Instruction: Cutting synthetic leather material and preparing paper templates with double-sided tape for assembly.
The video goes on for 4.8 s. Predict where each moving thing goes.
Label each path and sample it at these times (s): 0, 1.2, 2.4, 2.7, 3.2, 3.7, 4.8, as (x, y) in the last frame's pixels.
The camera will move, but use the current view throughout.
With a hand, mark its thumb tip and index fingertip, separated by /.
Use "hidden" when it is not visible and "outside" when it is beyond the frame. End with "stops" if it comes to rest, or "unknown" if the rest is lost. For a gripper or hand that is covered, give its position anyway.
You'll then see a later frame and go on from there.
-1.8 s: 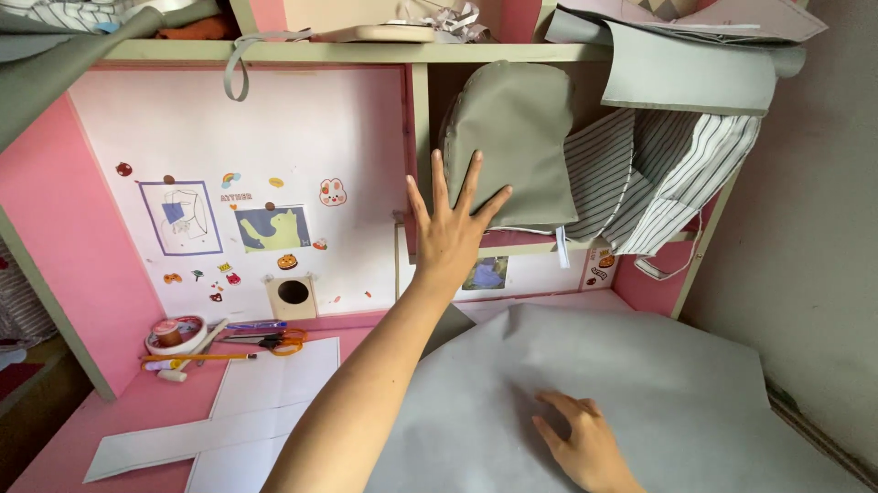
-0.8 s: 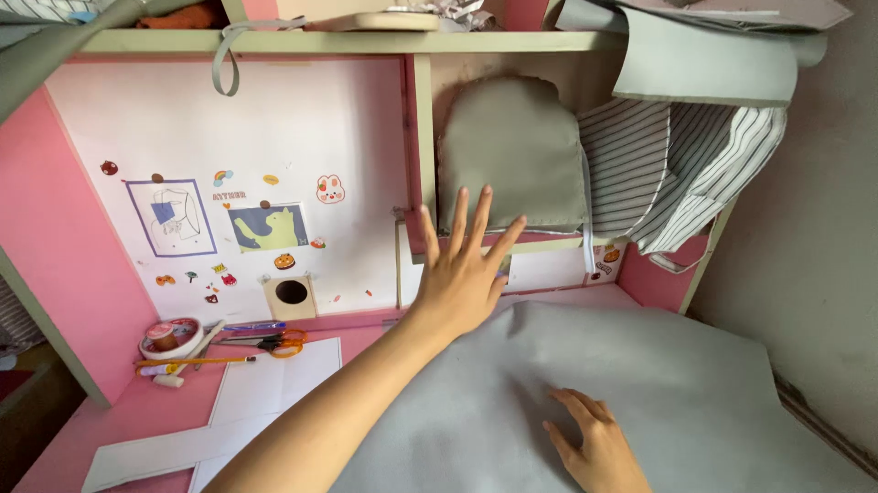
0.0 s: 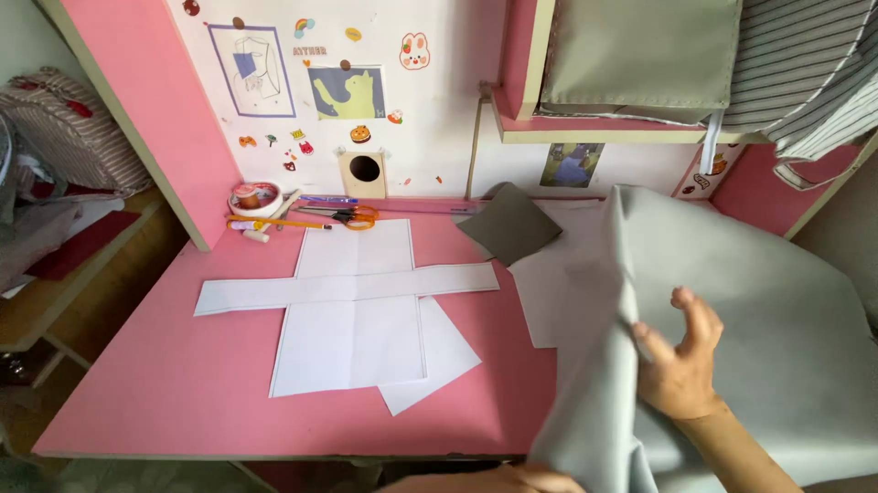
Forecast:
large grey synthetic leather sheet: (700, 349) (649, 430) (555, 340) (569, 380) (580, 368) (567, 339) (534, 337)
left hand: outside (436, 421)/(443, 402) (258, 243)/(308, 223) (225, 447)/(268, 420) (192, 308)/(200, 292) (360, 233)/(375, 247) (357, 247)/(374, 219)
right hand: (619, 349)/(628, 322) (719, 337)/(710, 334) (564, 372)/(576, 252) (563, 377)/(531, 303) (621, 336)/(635, 312) (725, 195)/(737, 164) (553, 279)/(575, 263)

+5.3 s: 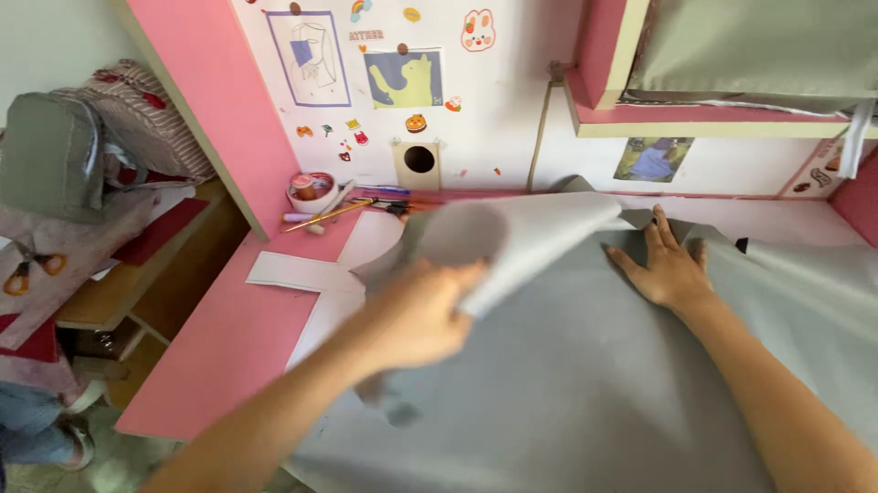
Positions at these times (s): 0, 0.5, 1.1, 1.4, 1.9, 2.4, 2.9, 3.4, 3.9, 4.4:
large grey synthetic leather sheet: (590, 349) (601, 349) (607, 371) (602, 377) (574, 340) (583, 354) (656, 330) stops
cross-shaped white paper template: (336, 281) (331, 292) (329, 306) (331, 307) (231, 283) (171, 117) (560, 372) (581, 368) (515, 351) (539, 332)
left hand: (467, 325)/(494, 281) (338, 309)/(315, 258) (332, 329)/(315, 271) (331, 330)/(309, 288) (181, 249)/(183, 230) (14, 110)/(9, 57) (497, 336)/(487, 322) (434, 288)/(427, 253) (394, 254)/(394, 223) (490, 351)/(501, 305)
right hand: (610, 252)/(650, 224) (633, 272)/(641, 236) (604, 371)/(636, 270) (590, 390)/(585, 335) (533, 177)/(543, 150) (451, 213)/(485, 159) (720, 280)/(679, 271) (715, 364)/(700, 342) (656, 358)/(644, 349) (565, 362)/(563, 312)

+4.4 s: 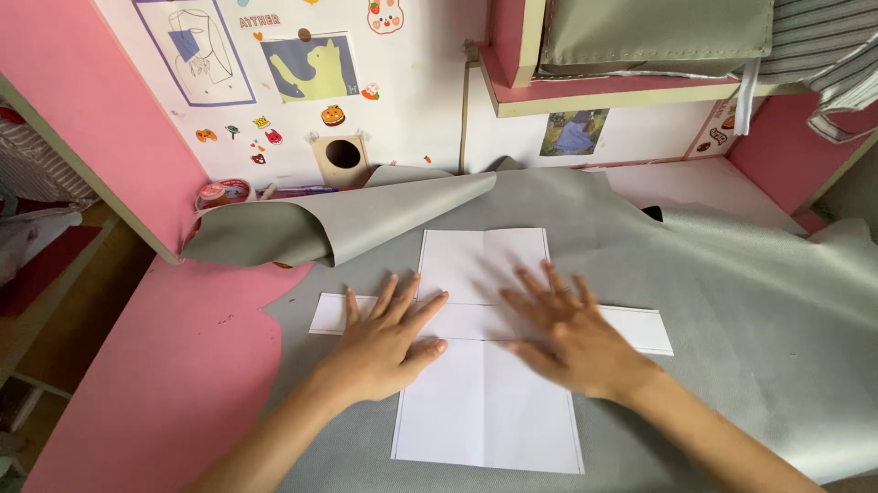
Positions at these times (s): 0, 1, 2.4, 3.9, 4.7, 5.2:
large grey synthetic leather sheet: (583, 288) (614, 275) (615, 264) (580, 263) stops
cross-shaped white paper template: (483, 322) (495, 299) (502, 315) (485, 319) (495, 318) (495, 318)
white double-sided tape roll: (224, 193) (224, 193) (224, 193) (224, 195) (459, 249) (466, 284)
left hand: (439, 347)/(446, 297) (487, 308)/(484, 263) (460, 340)/(440, 289) (229, 216)/(231, 215) (428, 255)/(426, 268) (463, 303)/(441, 295)
right hand: (514, 345)/(506, 295) (655, 278)/(672, 236) (542, 331)/(534, 285) (472, 323)/(467, 267) (487, 269)/(499, 208) (474, 315)/(479, 300)

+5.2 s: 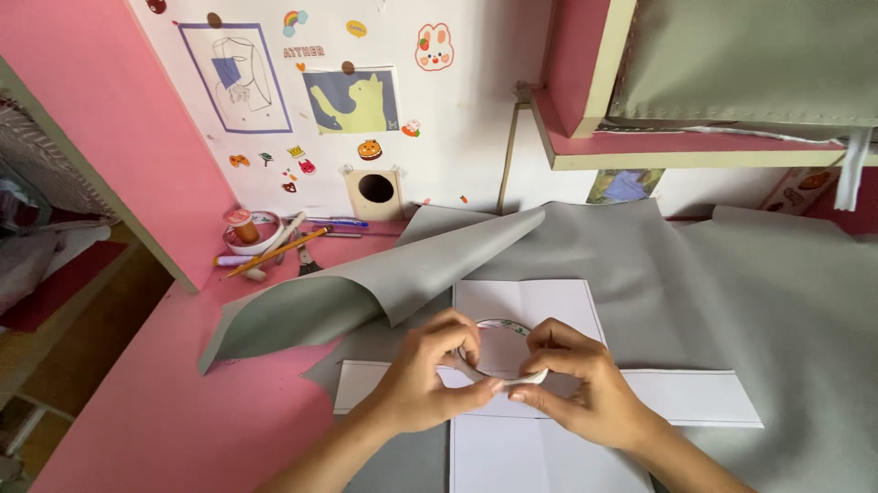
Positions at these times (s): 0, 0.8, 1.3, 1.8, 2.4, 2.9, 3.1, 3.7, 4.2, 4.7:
cross-shaped white paper template: (532, 397) (536, 402) (517, 217) (538, 427) (537, 399) (538, 397) (538, 397) (538, 397) (538, 397) (612, 393)
white double-sided tape roll: (501, 352) (660, 251) (753, 248) (661, 249) (663, 264) (565, 313) (557, 310) (565, 307) (576, 307) (511, 321)
orange-handled scissors: (307, 264) (307, 264) (307, 264) (307, 264) (307, 264) (307, 264) (307, 264) (326, 238) (386, 315) (361, 320)
left hand: (498, 380)/(473, 367) (458, 428)/(441, 376) (393, 282)/(410, 262) (441, 463)/(463, 425) (532, 445)/(523, 375) (342, 302)/(353, 296) (295, 255)/(298, 251) (327, 249)/(317, 236) (386, 329)/(394, 315) (473, 408)/(450, 399)
right hand: (510, 397)/(517, 377) (625, 273)/(636, 276) (723, 243)/(719, 255) (672, 269)/(646, 267) (671, 276)/(665, 285) (553, 323)/(574, 339) (543, 331)/(572, 337) (546, 334)/(550, 334) (564, 337)/(560, 327) (519, 339)/(508, 330)

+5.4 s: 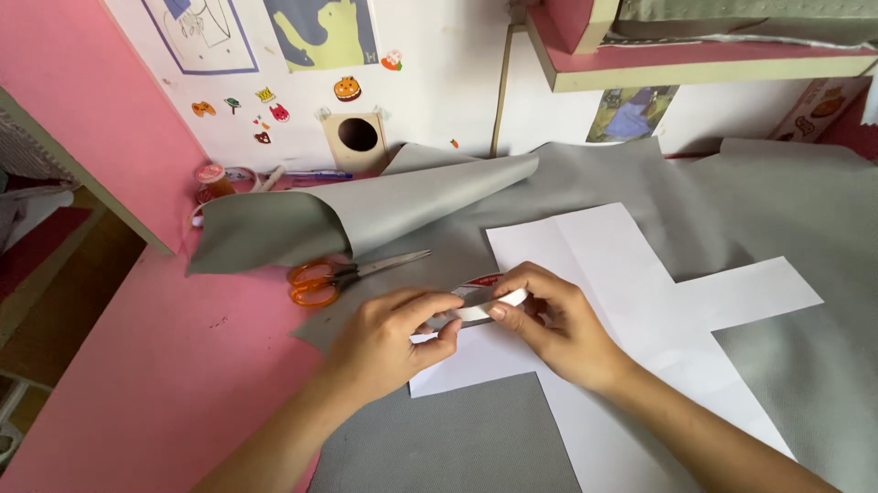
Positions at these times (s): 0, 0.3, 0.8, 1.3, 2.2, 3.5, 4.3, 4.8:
white double-sided tape roll: (483, 300) (500, 295) (501, 288) (502, 287) (538, 282) (478, 246) (305, 211) (314, 210)
orange-handled scissors: (346, 275) (346, 275) (346, 275) (346, 275) (346, 275) (346, 275) (346, 275) (394, 287)
left hand: (456, 322)/(461, 304) (466, 335)/(472, 313) (449, 316)/(439, 301) (459, 310)/(461, 303) (410, 328)/(414, 331) (461, 327)/(433, 240) (325, 229)/(296, 195) (320, 228)/(283, 181)
right hand: (490, 307)/(490, 302) (496, 300)/(510, 265) (472, 336)/(483, 303) (495, 333)/(499, 329) (534, 317)/(526, 304) (493, 278)/(493, 289) (354, 260)/(343, 258) (368, 300)/(394, 281)

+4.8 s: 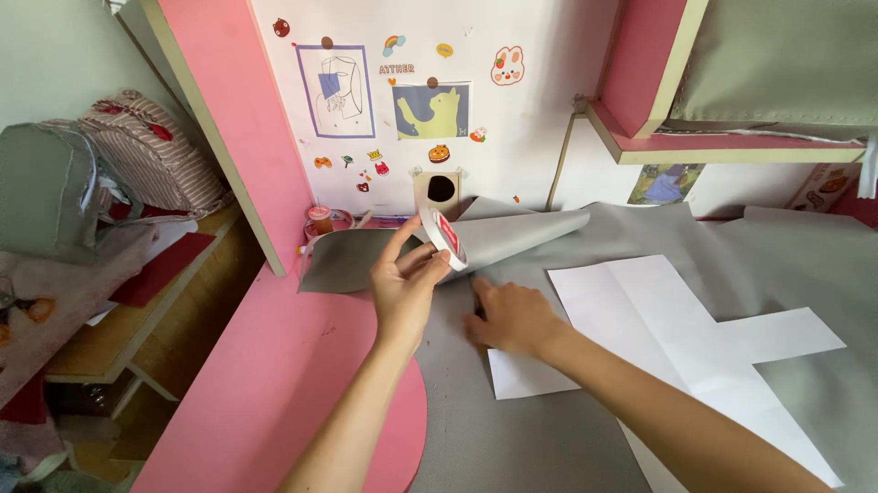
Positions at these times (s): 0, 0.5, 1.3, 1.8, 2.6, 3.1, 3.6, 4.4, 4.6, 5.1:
white double-sided tape roll: (444, 240) (466, 257) (511, 304) (510, 304) (513, 303) (522, 313) (521, 315) (440, 298) (435, 312) (474, 313)
orange-handled scissors: (480, 310) (527, 303) (593, 299) (592, 299) (584, 303) (572, 306) (566, 307) (619, 276) (617, 282) (636, 273)
strip of white tape: hidden hidden hidden hidden hidden hidden (523, 238) (529, 247) (497, 253) (601, 247)
left hand: (451, 252)/(421, 217) (469, 266)/(454, 233) (504, 310)/(507, 277) (503, 307)/(506, 271) (501, 305)/(507, 278) (508, 318)/(516, 279) (507, 319)/(514, 279) (476, 308)/(501, 272) (473, 320)/(482, 280) (595, 322)/(597, 275)
right hand: (468, 315)/(484, 303) (550, 320)/(552, 311) (622, 318)/(596, 302) (622, 319)/(589, 301) (603, 335)/(586, 296) (593, 338)/(571, 303) (587, 338)/(564, 303) (614, 294)/(617, 274) (614, 299)/(616, 277) (626, 297)/(624, 270)

